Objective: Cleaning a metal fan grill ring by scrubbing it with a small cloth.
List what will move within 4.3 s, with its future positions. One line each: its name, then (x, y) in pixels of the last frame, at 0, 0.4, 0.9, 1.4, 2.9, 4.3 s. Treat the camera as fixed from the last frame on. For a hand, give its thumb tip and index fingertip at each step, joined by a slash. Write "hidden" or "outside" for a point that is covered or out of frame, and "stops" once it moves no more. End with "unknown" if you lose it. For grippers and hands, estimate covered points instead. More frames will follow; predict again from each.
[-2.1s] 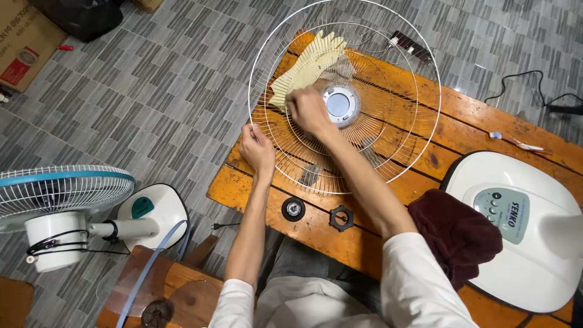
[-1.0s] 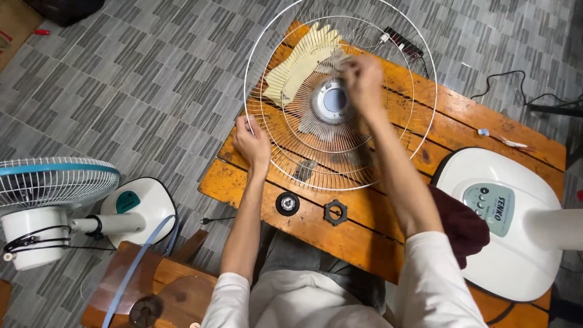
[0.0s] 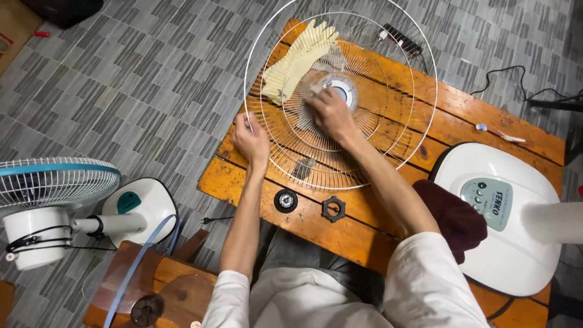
round white wire fan grill: (340, 92) (345, 90) (347, 91) (346, 94) (356, 93) (351, 94)
small crumpled beige cloth: (316, 90) (318, 83) (315, 78) (353, 80) (297, 58) (357, 54)
right hand: (310, 102)/(306, 101) (316, 91)/(309, 90) (313, 82)/(308, 83) (362, 79)/(360, 76) (293, 61)/(287, 69) (357, 56)/(354, 52)

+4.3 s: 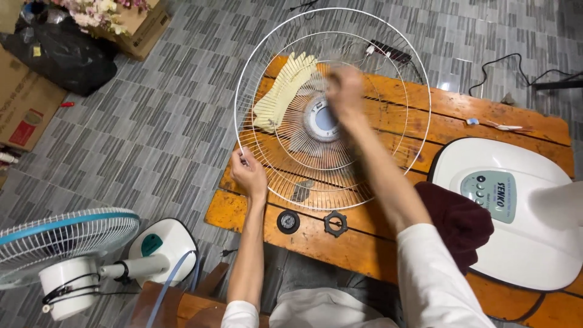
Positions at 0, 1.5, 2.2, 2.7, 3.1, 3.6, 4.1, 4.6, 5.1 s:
small crumpled beige cloth: (330, 77) (342, 82) (353, 67) (372, 84) (335, 53) (370, 111) (363, 119) (365, 132) (368, 116)
right hand: (331, 78)/(327, 76) (345, 92)/(341, 88) (352, 69)/(349, 67) (373, 83)/(371, 83) (332, 61)/(331, 59) (367, 117)/(368, 117) (362, 124)/(365, 125) (370, 139)/(370, 140) (375, 122)/(370, 115)

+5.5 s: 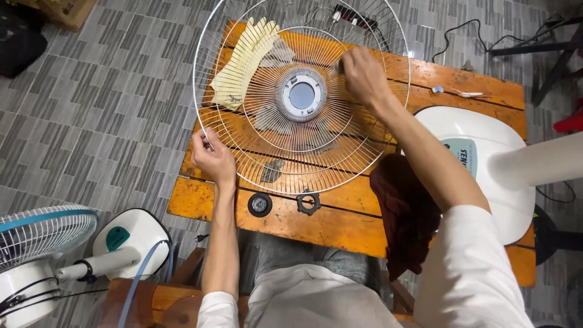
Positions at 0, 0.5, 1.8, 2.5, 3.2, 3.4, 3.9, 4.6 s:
small crumpled beige cloth: (340, 67) (335, 109) (341, 99) (313, 63) (325, 80) (334, 80) (334, 93) (332, 91)
left hand: (207, 131)/(212, 131) (206, 133)/(210, 133) (206, 132)/(209, 132) (209, 128)/(209, 129) (209, 126)/(210, 126) (210, 127)/(211, 127) (220, 133)/(221, 132) (222, 81)/(219, 88)
right hand: (343, 63)/(346, 57) (350, 115)/(351, 114) (348, 107)/(350, 98) (326, 62)/(328, 63) (332, 84)/(336, 78) (341, 84)/(346, 79) (339, 94)/(344, 89) (337, 97)/(339, 95)

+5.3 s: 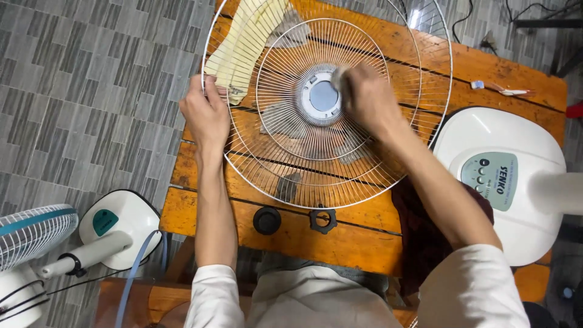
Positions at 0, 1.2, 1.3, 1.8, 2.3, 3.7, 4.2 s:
round white wire fan grill: (325, 94) (330, 81) (328, 83) (330, 80) (328, 78) (333, 78) (328, 68)
small crumpled beige cloth: (340, 78) (315, 81) (329, 72) (358, 48) (290, 62) (389, 124) (401, 115)
right hand: (342, 88)/(344, 85) (306, 101)/(308, 93) (333, 93)/(330, 96) (356, 45)/(358, 45) (284, 89)/(285, 89) (394, 130)/(400, 113) (405, 121)/(414, 102)

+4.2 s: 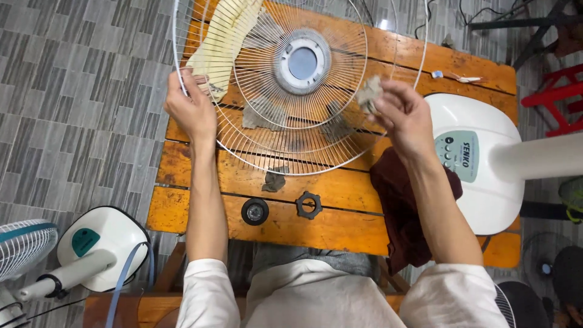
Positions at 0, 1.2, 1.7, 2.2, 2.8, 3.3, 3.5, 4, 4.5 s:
round white wire fan grill: (302, 60) (286, 54) (274, 45) (275, 44) (287, 49) (289, 47) (293, 47) stops
small crumpled beige cloth: (369, 94) (331, 104) (331, 104) (319, 96) (255, 117) (324, 111) (263, 118) (284, 115) (323, 118)
small dark gray rag: (335, 124) (335, 124) (351, 127) hidden hidden hidden hidden hidden hidden
left hand: (186, 75)/(196, 70) (173, 78)/(178, 74) (159, 80)/(167, 76) (157, 78)/(163, 73) (172, 78)/(177, 72) (176, 78)/(185, 76) stops
right hand: (374, 102)/(381, 85) (343, 149)/(351, 126) (344, 141)/(356, 123) (321, 104)/(320, 88) (262, 135)/(257, 126) (330, 113)/(328, 110) (270, 122)/(263, 121) (291, 112)/(281, 102) (334, 126)/(335, 125)

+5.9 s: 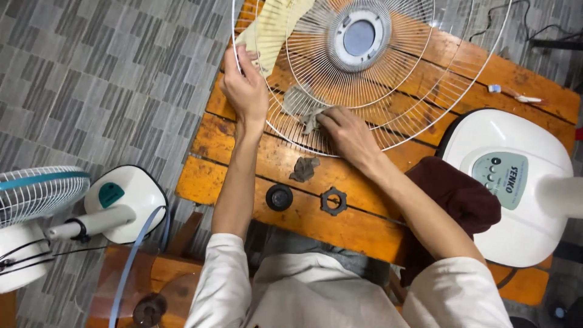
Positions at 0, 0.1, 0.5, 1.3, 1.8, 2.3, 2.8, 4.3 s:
round white wire fan grill: (362, 38) (363, 35) (366, 34) (366, 30) (364, 28) (364, 27) (361, 29) (360, 28)
small crumpled beige cloth: (312, 119) (310, 117) (302, 100) (298, 63) (295, 97) (291, 93) (262, 19) (288, 79)
right hand: (331, 122)/(320, 113) (329, 121)/(317, 113) (317, 110)/(313, 102) (304, 75)/(303, 74) (298, 113)/(299, 118) (284, 112)/(283, 111) (267, 31)/(268, 27) (298, 92)/(294, 84)

